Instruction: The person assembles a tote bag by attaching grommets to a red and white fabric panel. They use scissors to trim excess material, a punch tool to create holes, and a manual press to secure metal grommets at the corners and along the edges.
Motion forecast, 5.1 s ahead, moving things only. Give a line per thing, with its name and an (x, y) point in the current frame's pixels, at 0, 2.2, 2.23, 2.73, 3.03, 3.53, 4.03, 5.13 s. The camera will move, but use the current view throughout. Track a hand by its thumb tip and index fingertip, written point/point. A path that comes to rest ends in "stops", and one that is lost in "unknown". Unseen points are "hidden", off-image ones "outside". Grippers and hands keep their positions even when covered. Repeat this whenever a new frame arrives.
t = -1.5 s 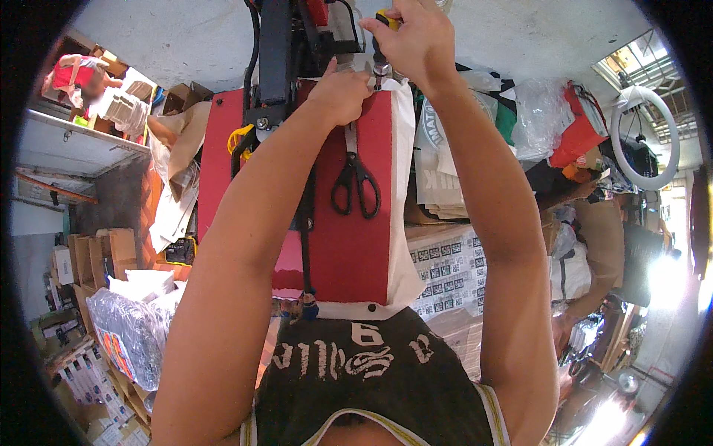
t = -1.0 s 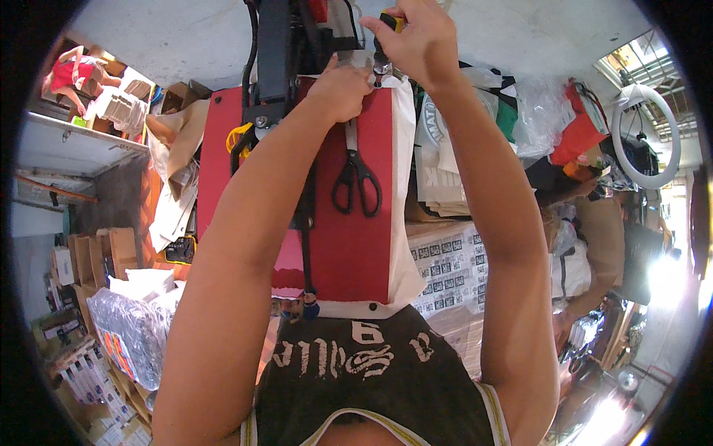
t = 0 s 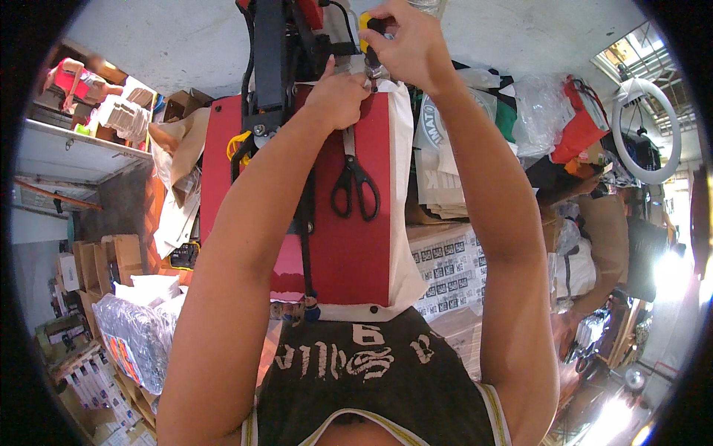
black and yellow ratchet screwdriver: (372, 47) (373, 49) (373, 47) (375, 50) (376, 51) (378, 48) (392, 40) (383, 237)
left hand: (346, 108)/(365, 93) (352, 107)/(366, 95) (352, 107)/(366, 95) (349, 108)/(366, 95) (350, 107)/(366, 95) (351, 106)/(367, 94) (348, 103)/(363, 90) (187, 249)/(188, 247)
right hand: (359, 32)/(375, 23) (371, 24)/(384, 20) (370, 25)/(383, 20) (370, 28)/(383, 19) (375, 29)/(384, 20) (376, 26)/(383, 13) (397, 16)/outside (394, 210)/(423, 208)

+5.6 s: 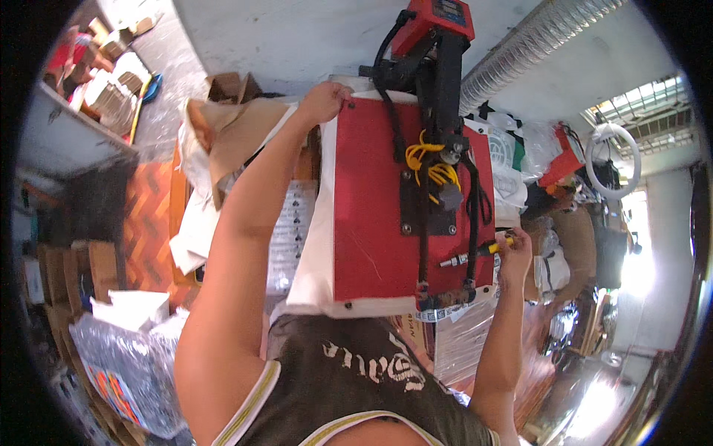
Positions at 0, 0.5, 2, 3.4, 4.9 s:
black and yellow ratchet screwdriver: (481, 250) (544, 295) (394, 173) (367, 66) (367, 68)
left hand: (337, 96)/(340, 96) (376, 106)/(378, 103) (338, 99)/(344, 95) (344, 97)/(347, 96) (354, 110)/(356, 95)
right hand: (498, 235)/(510, 227) (578, 282)/(591, 278) (391, 179)/(412, 152) (360, 63)/(379, 45) (363, 57)/(381, 42)

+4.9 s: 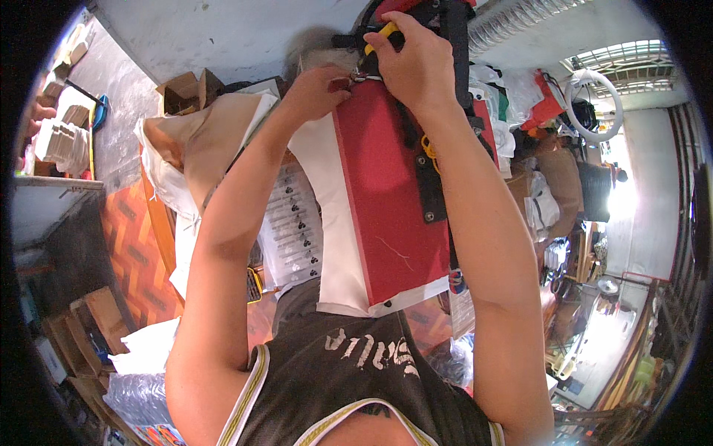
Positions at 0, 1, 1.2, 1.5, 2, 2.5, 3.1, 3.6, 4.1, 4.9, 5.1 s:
left hand: (350, 92)/(349, 75) (354, 85)/(350, 71) (364, 71)/(366, 49) (380, 64)/(359, 38) (379, 70)/(374, 42) (378, 72)/(375, 41) (373, 69)/(370, 46) (371, 60)/(363, 39) (375, 62)/(376, 51) (379, 70)/(375, 42) (380, 77)/(371, 48)
right hand: (371, 38)/(389, 18) (380, 37)/(388, 19) (371, 43)/(373, 22) (367, 36)/(393, 35) (361, 46)/(377, 32) (374, 32)/(377, 12) (395, 17)/(389, 10) (377, 23)/(382, 13) (378, 30)/(376, 7) (363, 32)/(374, 14) (361, 35)/(366, 15)

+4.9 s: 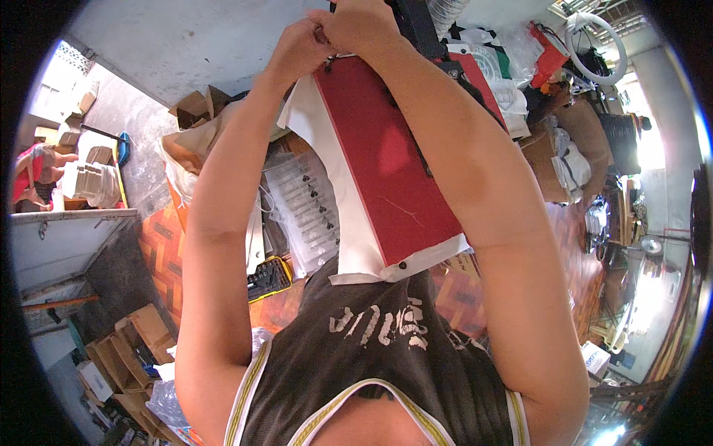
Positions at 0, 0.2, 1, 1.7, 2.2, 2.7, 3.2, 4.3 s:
left hand: (345, 45)/(336, 23) (349, 51)/(335, 29) (326, 72)/(316, 72) (326, 71)/(319, 68) (326, 71)/(320, 68) (321, 66)/(308, 67) (315, 61)/(313, 55) (332, 70)/(330, 53)
right hand: (321, 18)/(327, 0) (318, 20)/(318, 3) (310, 14)/(317, 1) (321, 5)/outside (328, 2)/outside (329, 12)/outside outside (329, 14)/outside

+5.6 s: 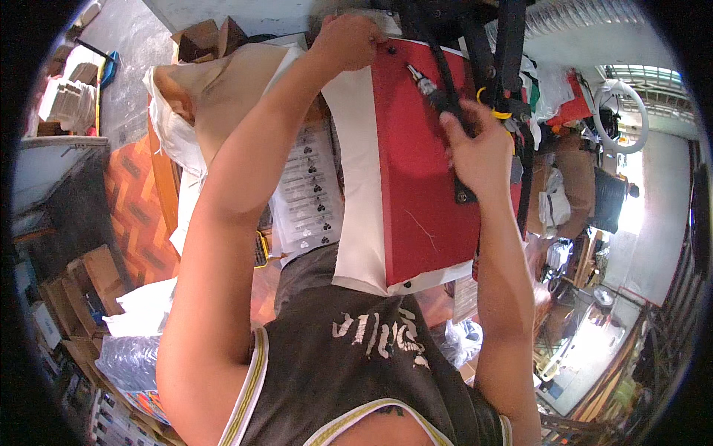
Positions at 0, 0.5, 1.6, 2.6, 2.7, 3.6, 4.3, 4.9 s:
black and yellow ratchet screwdriver: (440, 103) (420, 99) (455, 136) (432, 209) (432, 208) (439, 211) stops
black-handled scissors: (531, 162) (531, 162) (531, 162) (531, 162) (531, 162) (531, 162) (531, 162) (529, 139)
white fabric sheet: (361, 173) (361, 173) (361, 173) (356, 175) (353, 173) (340, 158) (347, 165) (353, 167)
small black screw: (391, 50) (391, 50) (389, 46) (420, 134) stops
left hand: (374, 46)/(376, 39) (382, 42)/(379, 37) (393, 34)/(391, 26) (366, 51)/(372, 35) (356, 47)/(363, 30) (363, 24)/(359, 21) (358, 47)/(370, 43) (370, 39)/(380, 33)
right hand: (445, 117)/(464, 105) (424, 112)/(437, 95) (453, 157)/(467, 137) (424, 230)/(448, 207) (423, 230)/(447, 207) (542, 183)/(543, 179) (514, 167)/(523, 155) (529, 149)/(545, 114)

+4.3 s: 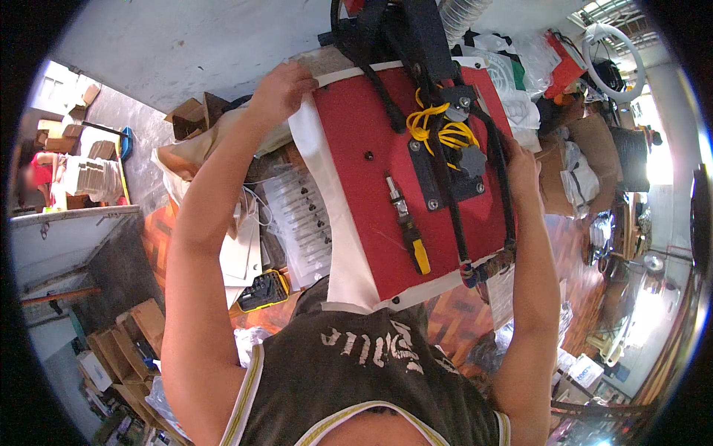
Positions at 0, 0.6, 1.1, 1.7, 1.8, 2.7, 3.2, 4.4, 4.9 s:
black-handled scissors: (499, 143) (469, 112) (366, 117) (359, 104) (358, 106) (354, 112) (346, 97) (335, 88) (367, 194)
left hand: (305, 92)/(313, 85) (315, 80)/(323, 71) (334, 74)/(331, 74) (327, 74)/(327, 70) (320, 77)/(326, 70) (323, 72)/(324, 71) (321, 70)/(323, 68) (316, 66)/(313, 66) (315, 67)/(314, 69)
right hand: (502, 155)/(508, 139) (474, 133)/(484, 87) (397, 137)/(380, 115) (395, 110)/(381, 104) (394, 112)/(381, 105) (358, 132)/(358, 119) (358, 100)/(353, 109) (336, 84)/(335, 92) (379, 217)/(377, 189)

